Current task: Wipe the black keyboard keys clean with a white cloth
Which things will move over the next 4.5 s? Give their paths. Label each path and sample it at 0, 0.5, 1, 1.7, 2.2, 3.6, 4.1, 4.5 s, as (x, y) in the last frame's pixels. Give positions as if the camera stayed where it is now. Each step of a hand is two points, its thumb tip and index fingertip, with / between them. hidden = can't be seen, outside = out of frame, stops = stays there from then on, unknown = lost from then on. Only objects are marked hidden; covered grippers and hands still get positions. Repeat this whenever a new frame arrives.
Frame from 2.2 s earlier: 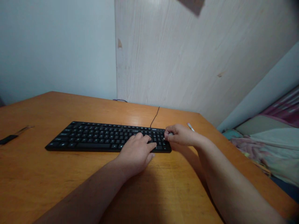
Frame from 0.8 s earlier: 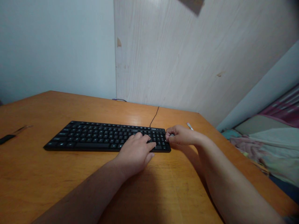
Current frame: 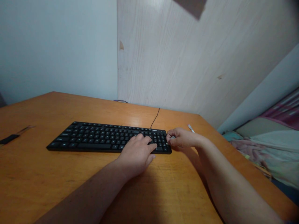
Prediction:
white cloth: (170, 140) (168, 133) (169, 135) (170, 140) (171, 140) (167, 135) (169, 141) (171, 144)
left hand: (156, 156)/(157, 147) (156, 155)/(157, 148) (156, 156)/(157, 148) (156, 156)/(157, 148) (155, 155)/(157, 148) (147, 140)/(143, 128) (105, 131)/(101, 118) (99, 128)/(93, 122)
right hand: (173, 144)/(170, 144) (168, 134)/(167, 134) (168, 137)/(168, 137) (172, 143)/(170, 142) (174, 144)/(171, 143) (169, 139)/(169, 139) (173, 143)/(172, 142) (173, 147)/(171, 147)

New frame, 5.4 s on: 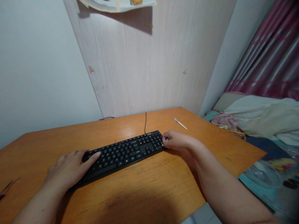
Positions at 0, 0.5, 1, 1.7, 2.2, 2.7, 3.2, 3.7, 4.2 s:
white cloth: (164, 144) (159, 146) (157, 147) (158, 148) (162, 146) (160, 145) (154, 149) stops
right hand: (167, 146)/(167, 146) (161, 148)/(161, 148) (161, 149)/(161, 150) (162, 149)/(162, 150) (164, 149)/(163, 149) (162, 147)/(162, 148) (156, 150)/(156, 152) stops

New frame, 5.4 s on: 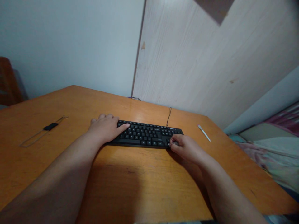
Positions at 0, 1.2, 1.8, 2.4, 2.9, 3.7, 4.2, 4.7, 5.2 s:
white cloth: (172, 144) (168, 144) (170, 138) (171, 140) (179, 141) (168, 153) (167, 141) (172, 134) (167, 134)
left hand: (129, 125)/(119, 123) (129, 125)/(119, 123) (129, 125)/(119, 123) (129, 125)/(119, 124) (129, 124)/(119, 123) (166, 138)/(159, 151) (161, 132)/(158, 144) (127, 111)/(123, 117) (120, 114)/(115, 119)
right hand: (172, 145)/(172, 147) (168, 145)/(167, 147) (171, 140)/(171, 142) (171, 140)/(170, 142) (177, 128)/(178, 132) (163, 140)/(163, 142) (164, 142)/(160, 139) (170, 134)/(170, 136) (166, 135)/(166, 136)

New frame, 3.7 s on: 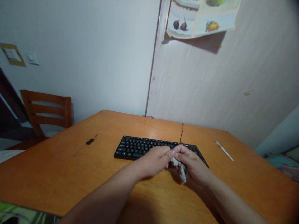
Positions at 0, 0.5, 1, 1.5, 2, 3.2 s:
white cloth: (179, 167) (178, 156) (185, 150) (180, 150) (176, 151) (179, 155)
left hand: (176, 152)/(171, 165) (171, 147)/(170, 158) (143, 128)/(140, 134) (137, 131)/(134, 135) stops
right hand: (175, 154)/(175, 157) (176, 156)/(172, 153) (183, 150)/(183, 151) (179, 151)/(179, 152) (177, 153)/(175, 153) (181, 159)/(178, 158)

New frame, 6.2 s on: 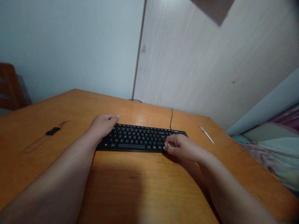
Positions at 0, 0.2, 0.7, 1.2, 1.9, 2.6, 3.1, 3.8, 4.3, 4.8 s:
white cloth: (167, 147) (168, 146) (166, 145) (162, 146) (161, 147) (156, 146) (156, 147) (151, 147) (150, 148) (169, 135)
right hand: (170, 149)/(168, 151) (171, 149)/(169, 150) (168, 148)/(165, 149) (165, 149)/(163, 150) (163, 149)/(162, 150) (158, 148)/(157, 149) (158, 149)/(156, 150) (152, 149)/(150, 150) (152, 149)/(150, 150) (167, 136)/(167, 137)

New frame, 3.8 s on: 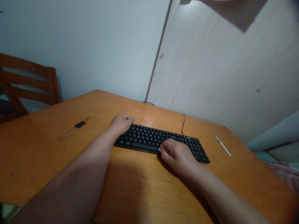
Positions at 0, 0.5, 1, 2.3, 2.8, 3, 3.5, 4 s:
white cloth: (163, 150) (162, 150) (182, 140) (171, 147) (168, 145) (167, 147) (163, 146) (161, 144)
left hand: (136, 118)/(129, 126) (136, 118)/(130, 125) (138, 118)/(132, 126) (143, 121)/(137, 129) stops
right hand: (163, 151)/(162, 152) (163, 152)/(162, 153) (179, 141)/(179, 142) (171, 149)/(169, 150) (170, 147)/(167, 148) (168, 148)/(165, 150) (164, 147)/(162, 149) (161, 147)/(158, 146)

